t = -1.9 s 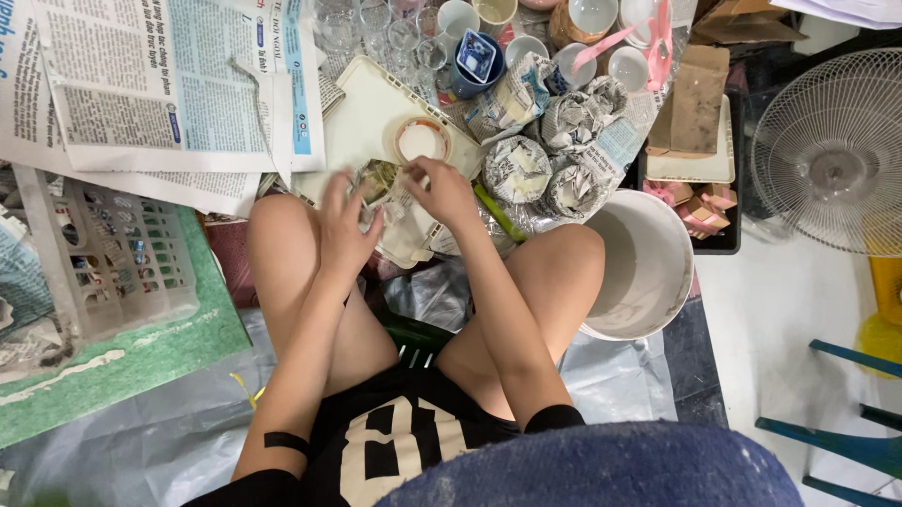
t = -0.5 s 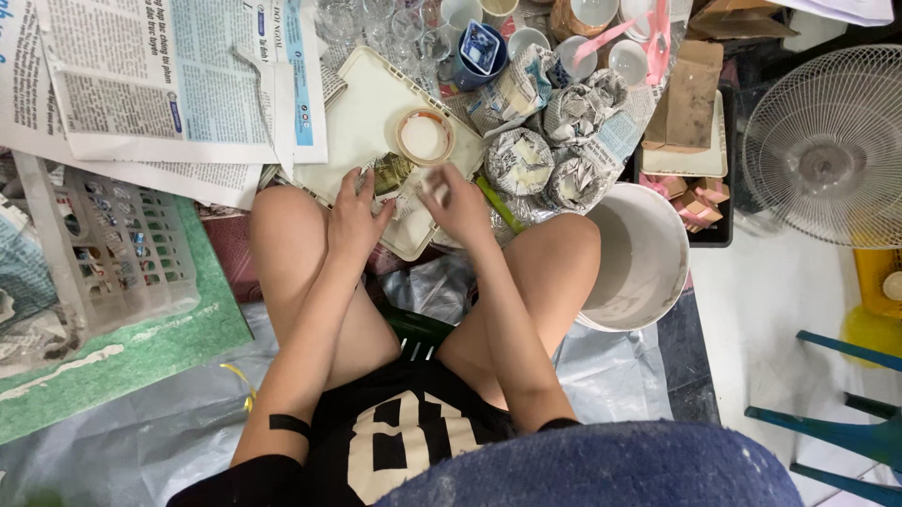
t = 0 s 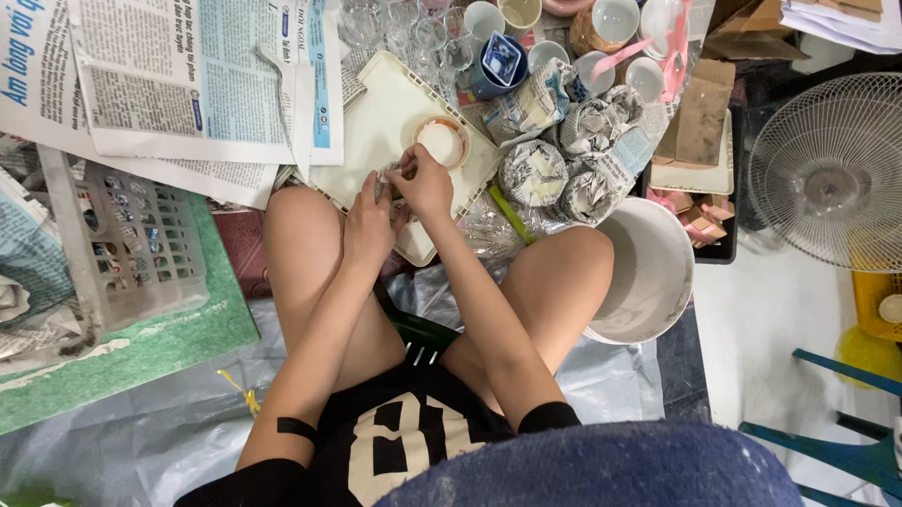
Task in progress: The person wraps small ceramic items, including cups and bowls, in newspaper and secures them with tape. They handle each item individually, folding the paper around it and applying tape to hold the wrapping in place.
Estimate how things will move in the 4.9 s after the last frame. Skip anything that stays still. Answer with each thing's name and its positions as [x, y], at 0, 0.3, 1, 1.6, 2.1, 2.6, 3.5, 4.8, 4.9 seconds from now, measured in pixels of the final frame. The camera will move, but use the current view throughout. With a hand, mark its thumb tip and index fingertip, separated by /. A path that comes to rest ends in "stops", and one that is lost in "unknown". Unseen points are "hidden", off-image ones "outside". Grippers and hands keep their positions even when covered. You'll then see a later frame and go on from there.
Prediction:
newspaper-wrapped bundle with olive-green patch: [396, 186] [393, 191] [408, 190] [582, 115] [541, 178] [545, 184] [531, 171] [559, 179] [559, 179]
narrow torn newspaper strip: [295, 107] [295, 107] [295, 107] [295, 107] [295, 107] [295, 107] [296, 77] hidden hidden
left hand: [404, 210]/[386, 183] [404, 210]/[375, 178] [398, 205]/[371, 168] [398, 196]/[417, 195] [413, 202]/[422, 202] [397, 200]/[392, 183] [306, 117]/[301, 116] [215, 158]/[189, 137] [236, 159]/[191, 105]
right hand: [387, 174]/[407, 167] [386, 173]/[413, 155] [434, 165]/[445, 163] [594, 153]/[623, 131] [561, 182]/[579, 168] [562, 181]/[571, 173] [525, 163]/[529, 153] [420, 139]/[392, 113] [480, 135]/[472, 106]

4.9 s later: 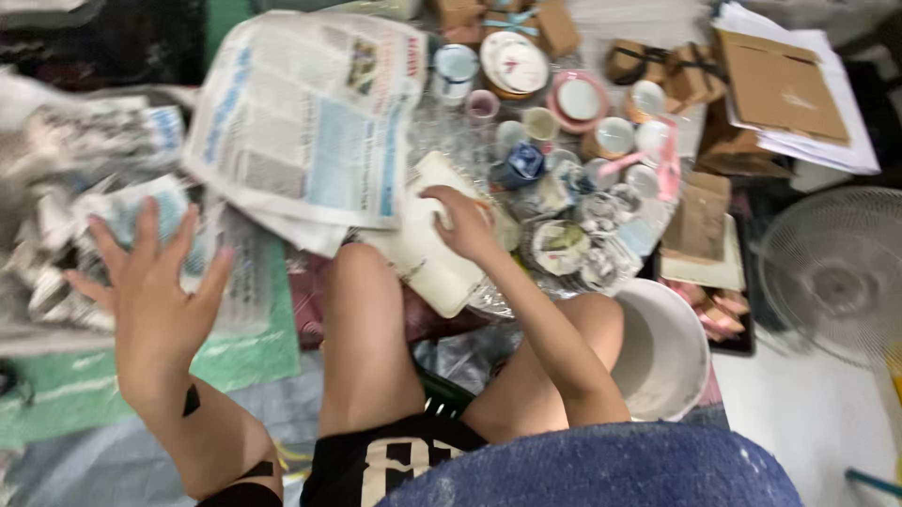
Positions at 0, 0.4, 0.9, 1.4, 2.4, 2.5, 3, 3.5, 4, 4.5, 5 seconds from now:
white cup with blue pattern: [600, 175] [600, 175] [600, 175] [567, 123] [440, 186] [413, 193] [395, 268] [383, 252] [385, 254] [483, 175] [519, 183]
roll of clear tape: [479, 214] [479, 214] [479, 214] [479, 214] hidden hidden [427, 228] [430, 230] stops
large Saigon newspaper sheet: [321, 124] [321, 124] [321, 124] [321, 124] [321, 124] [321, 124] [321, 124] [321, 124] [124, 206] [155, 187] [385, 242]
pink plastic spoon: [620, 163] [620, 163] [620, 163] [578, 136] [567, 156] stops
left hand: [229, 256]/[195, 220] [425, 232]/[426, 209] [445, 192]/[447, 184] [437, 193]/[437, 187] [403, 212]/[401, 187] [378, 215]/[376, 193] [386, 261]/[375, 256] [264, 190]/[226, 167] [132, 231]/[132, 235] [249, 290]/[241, 273] [423, 324]/[431, 330]
right hand: [435, 218]/[425, 196] [500, 182]/[503, 168] [538, 168]/[537, 161] [532, 185]/[538, 178] [423, 238]/[415, 228] [419, 240]/[407, 229] [431, 248]/[427, 245] [410, 269]/[406, 218] [394, 280]/[397, 264] [473, 201]/[485, 194] [506, 207]/[524, 201]

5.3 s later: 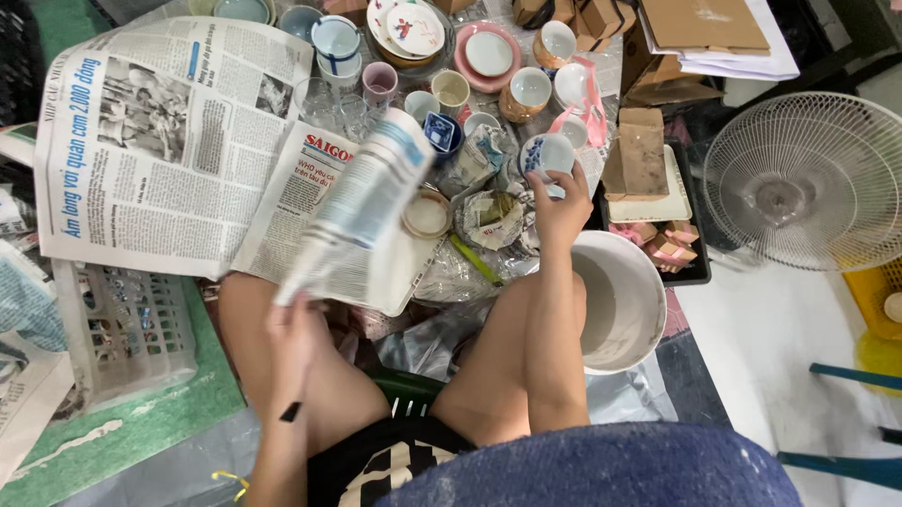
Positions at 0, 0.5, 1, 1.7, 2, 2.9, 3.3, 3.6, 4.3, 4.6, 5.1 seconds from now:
white cup with blue pattern: [547, 158] [572, 148] [565, 145] [556, 139] stops
lime-green utility knife: [475, 261] [475, 261] [475, 261] [462, 249] [455, 248] [461, 254] [451, 261] [461, 252] [527, 235] [530, 201] [371, 231]
large Saigon newspaper sheet: [338, 211] [242, 189] [292, 224] [299, 228] [343, 222] [348, 359] [396, 343] [389, 310] [377, 217] [397, 245] [400, 260]
left hand: [303, 292]/[307, 282] [311, 292]/[323, 297] [349, 285]/[358, 284] [345, 284]/[338, 274] [337, 285]/[334, 273] [298, 276]/[316, 244] [410, 257]/[413, 219] [368, 238]/[367, 218] [275, 209]/[272, 199] [317, 227]/[306, 221] [325, 241]/[320, 218]
right hand: [532, 174]/[549, 172] [555, 163]/[573, 160] [546, 166]/[575, 148] [467, 276]/[476, 260] [470, 261]/[477, 253] [438, 269]/[440, 255] [436, 288]/[437, 254] [441, 268]/[438, 255] [488, 247]/[494, 245] [509, 211]/[527, 205] [382, 243]/[386, 235]

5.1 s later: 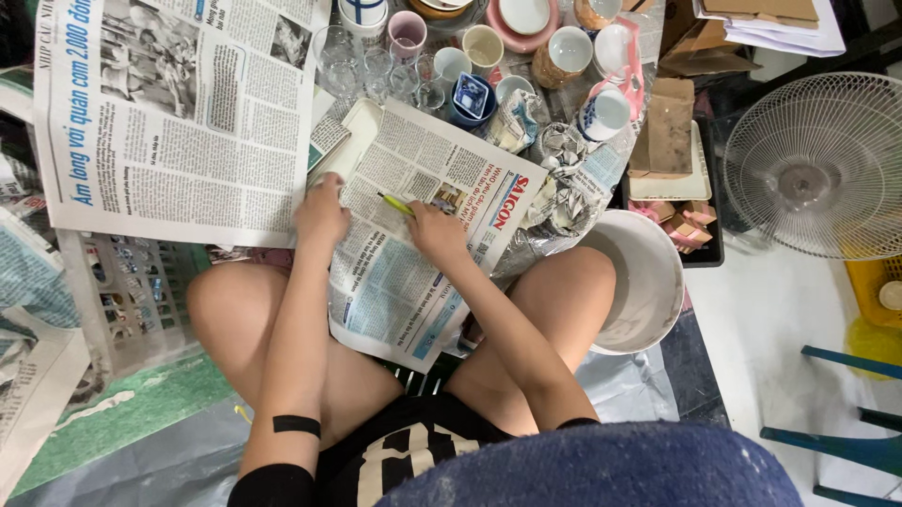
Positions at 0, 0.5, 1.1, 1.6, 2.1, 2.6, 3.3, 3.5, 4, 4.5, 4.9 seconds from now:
lime-green utility knife: [400, 206] [390, 206] [389, 209] [384, 202] [369, 196] [388, 207] [433, 230] [439, 233] [455, 246] [481, 256] [496, 254]
large Saigon newspaper sheet: [420, 232] [422, 236] [425, 237] [420, 229] [421, 228] [418, 226] [415, 220] [417, 221] [417, 219] [415, 217] [399, 210]
left hand: [346, 210]/[340, 185] [361, 209]/[358, 182] [357, 195]/[352, 181] [350, 197]/[341, 176] [349, 198]/[343, 176] [351, 197]/[342, 177] [350, 195]/[340, 176] [351, 194]/[341, 177] [351, 194]/[341, 177] [346, 192]/[336, 177] [330, 183]/[318, 174]
right hand: [407, 216]/[411, 208] [402, 214]/[396, 202] [405, 219]/[398, 206] [397, 208]/[390, 198] [398, 209]/[376, 192] [418, 223]/[395, 201] [453, 246]/[435, 223] [458, 251]/[443, 230] [484, 266]/[466, 245] [492, 276]/[483, 255] [513, 266]/[510, 254]

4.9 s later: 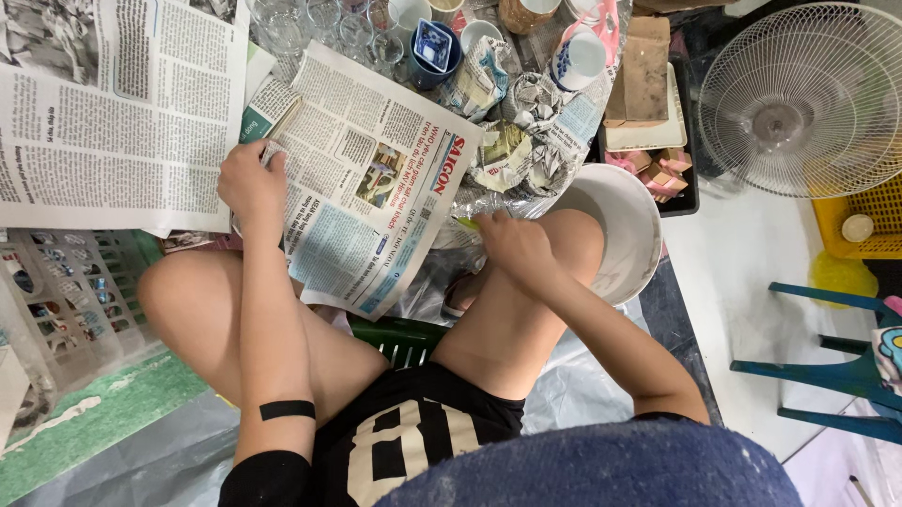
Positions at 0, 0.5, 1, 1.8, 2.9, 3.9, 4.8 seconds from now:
lime-green utility knife: [468, 223] [431, 224] [435, 227] [508, 164] [347, 142] [459, 81] [529, 73]
large Saigon newspaper sheet: [361, 180] [362, 185] [362, 183] [370, 206] [374, 293] [275, 276] outside
small cut newspaper piece with red masthead: hidden hidden hidden hidden hidden [408, 188] [427, 133]
left hand: [279, 154]/[264, 145] [282, 159]/[268, 150] [279, 158]/[266, 147] [284, 146]/[278, 139] [328, 236]/[338, 210] [249, 170]/[243, 155] outside
right hand: [487, 234]/[483, 221] [455, 234]/[441, 220] [458, 239]/[445, 226] [523, 182]/[529, 183] [373, 198]/[358, 191] [428, 116]/[422, 103] [480, 88]/[499, 78]

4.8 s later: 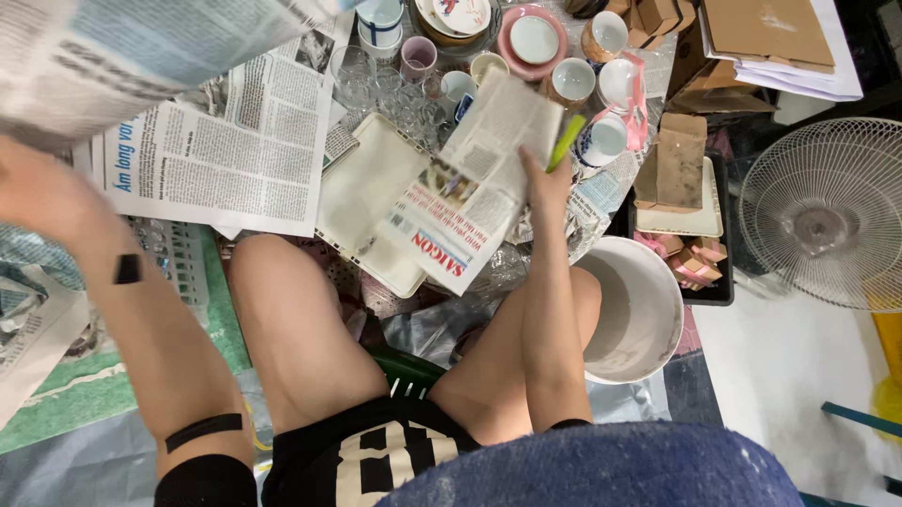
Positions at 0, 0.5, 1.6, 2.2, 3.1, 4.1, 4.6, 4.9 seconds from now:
lime-green utility knife: [565, 142] [455, 163] [459, 162] [473, 158] [416, 193] [421, 185] [352, 276] [454, 209]
large Saigon newspaper sheet: [141, 49] [219, 100] [235, 78] [219, 98] [272, 277] [315, 254] [288, 276] [324, 272]
small cut newspaper piece with red masthead: [472, 183] [414, 228] [406, 231] [421, 239] [426, 231] stops
left hand: [14, 112]/outside [196, 149]/[153, 132] [208, 133]/[178, 109] [244, 144]/[237, 127] [288, 225]/[301, 206] [337, 156]/[328, 150] [325, 193]/[319, 175] [342, 192]/[363, 177]
right hand: [522, 151]/[539, 145] [440, 183]/[463, 169] [450, 183]/[462, 178] [444, 166]/[459, 169] [412, 215]/[423, 203] [407, 203]/[432, 180] [352, 279]/[365, 250] [456, 232]/[464, 219]

